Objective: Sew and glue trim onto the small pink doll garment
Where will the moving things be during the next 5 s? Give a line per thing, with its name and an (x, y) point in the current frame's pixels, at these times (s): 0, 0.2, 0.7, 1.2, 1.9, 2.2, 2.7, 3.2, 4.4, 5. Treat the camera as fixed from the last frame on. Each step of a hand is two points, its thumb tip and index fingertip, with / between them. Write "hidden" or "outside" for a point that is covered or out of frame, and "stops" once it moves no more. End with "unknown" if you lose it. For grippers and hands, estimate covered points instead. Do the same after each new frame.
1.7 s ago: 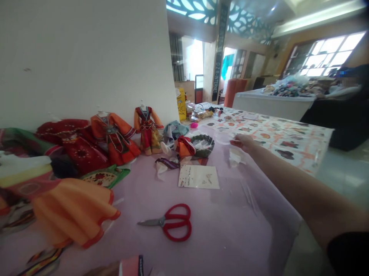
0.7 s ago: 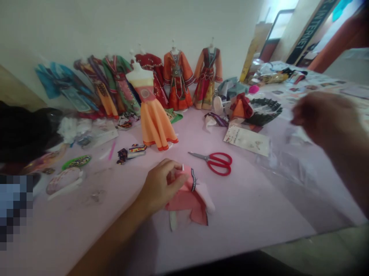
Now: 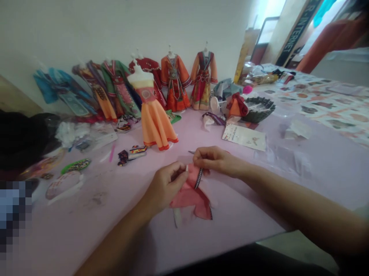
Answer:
small pink doll garment: (191, 195) (193, 197) (194, 199) (194, 201) (194, 202) (192, 204) (188, 207) (184, 210) stops
small white strip: (187, 168) (188, 169) (190, 173) (191, 173) (194, 177) (192, 174) hidden hidden (188, 177) hidden
left hand: (190, 172)/(183, 181) (192, 174)/(188, 182) (191, 177)/(188, 184) (193, 177)/(187, 182) (194, 181)/(188, 185) (193, 179)/(190, 181) (191, 178)/(187, 183) (190, 177)/(186, 182) (187, 171)/(182, 183) (188, 172)/(184, 182)
right hand: (192, 163)/(198, 167) (189, 169)/(195, 169) (189, 169)/(193, 171) (193, 172)/(196, 174) (196, 178)/(196, 179) (196, 176)/(195, 175) (197, 179)/(192, 175) (197, 181)/(194, 178) (195, 182)/(197, 180) (197, 179)/(196, 177)

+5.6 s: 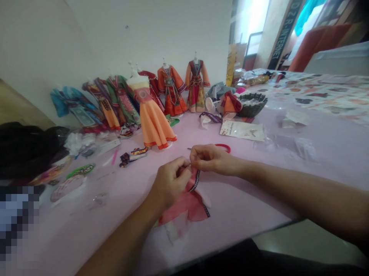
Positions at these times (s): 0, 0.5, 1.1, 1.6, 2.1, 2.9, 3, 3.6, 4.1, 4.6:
small pink doll garment: (186, 202) (184, 202) (182, 201) (181, 196) (182, 193) (183, 191) (183, 191) (180, 194) (180, 195) (180, 197)
left hand: (189, 171)/(188, 177) (189, 168)/(191, 172) (183, 169)/(190, 170) (171, 155)/(179, 153) (175, 155)/(179, 155) (184, 164)/(184, 153) (180, 162)/(180, 151) (183, 154)/(185, 160) (188, 159)/(185, 165) (188, 159)/(186, 164)
right hand: (192, 167)/(194, 165) (194, 166)/(196, 165) (194, 162)/(200, 162) (190, 172)/(192, 170) (190, 160)/(186, 147) (195, 146)/(198, 144) (195, 147)/(198, 144) (194, 153)/(195, 149) (193, 154)/(195, 151) (195, 151)/(197, 155)

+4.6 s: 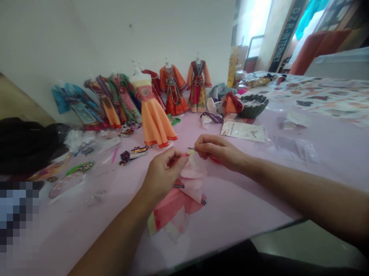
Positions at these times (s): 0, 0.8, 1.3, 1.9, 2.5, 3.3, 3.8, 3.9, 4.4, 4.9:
small pink doll garment: (180, 195) (184, 201) (184, 202) (184, 201) (186, 202) stops
left hand: (189, 157)/(187, 163) (190, 163)/(190, 167) (186, 163)/(187, 168) (185, 162)/(187, 166) (187, 164)/(189, 169) stops
right hand: (196, 150)/(198, 154) (191, 158)/(195, 160) (190, 161)/(193, 162) (191, 161)/(192, 162) (190, 166)/(194, 163) (194, 166)/(195, 163) (193, 167)/(196, 163) stops

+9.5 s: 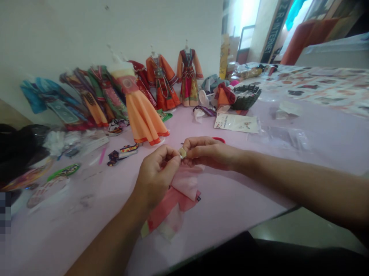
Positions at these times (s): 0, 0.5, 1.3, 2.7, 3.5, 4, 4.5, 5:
small pink doll garment: (175, 196) (175, 196) (175, 195) (173, 191) (174, 193) (173, 194) (174, 188) (174, 187)
small white strip: (181, 157) hidden hidden (174, 151) (172, 149) (165, 146) (159, 144) (148, 150)
left hand: (182, 158)/(180, 164) (182, 155)/(178, 162) (181, 153)/(181, 162) (168, 154)/(168, 159) (173, 152)/(172, 161) (174, 150)/(172, 160) (153, 145)/(151, 151) (142, 143)/(138, 145)
right hand: (186, 157)/(186, 156) (187, 154)/(187, 154) (186, 156)/(186, 156) (189, 144)/(191, 145) (187, 149)/(189, 149) (186, 151)/(188, 151) (196, 133)/(194, 131) (198, 131)/(197, 131)

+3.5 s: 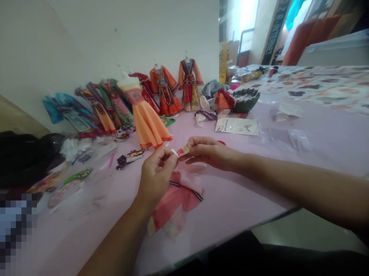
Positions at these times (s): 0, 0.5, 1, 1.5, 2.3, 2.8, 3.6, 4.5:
small pink doll garment: (178, 193) (176, 194) (178, 189) (177, 188) (176, 188) (173, 182) (167, 185) (164, 184)
small white strip: (175, 153) (168, 151) (163, 149) (154, 154) hidden hidden hidden hidden
left hand: (176, 155)/(175, 164) (177, 154)/(175, 163) (158, 150)/(156, 155) (148, 148)/(145, 150) (184, 158)/(175, 164) (175, 153)/(164, 159) (178, 153)/(182, 154) (165, 148)/(160, 154)
right hand: (188, 153)/(190, 152) (188, 154)/(190, 154) (197, 137)/(195, 136) (198, 135)/(197, 136) (198, 136)/(199, 137) (198, 136)/(198, 134) (192, 159)/(192, 160) (186, 154)/(185, 155)

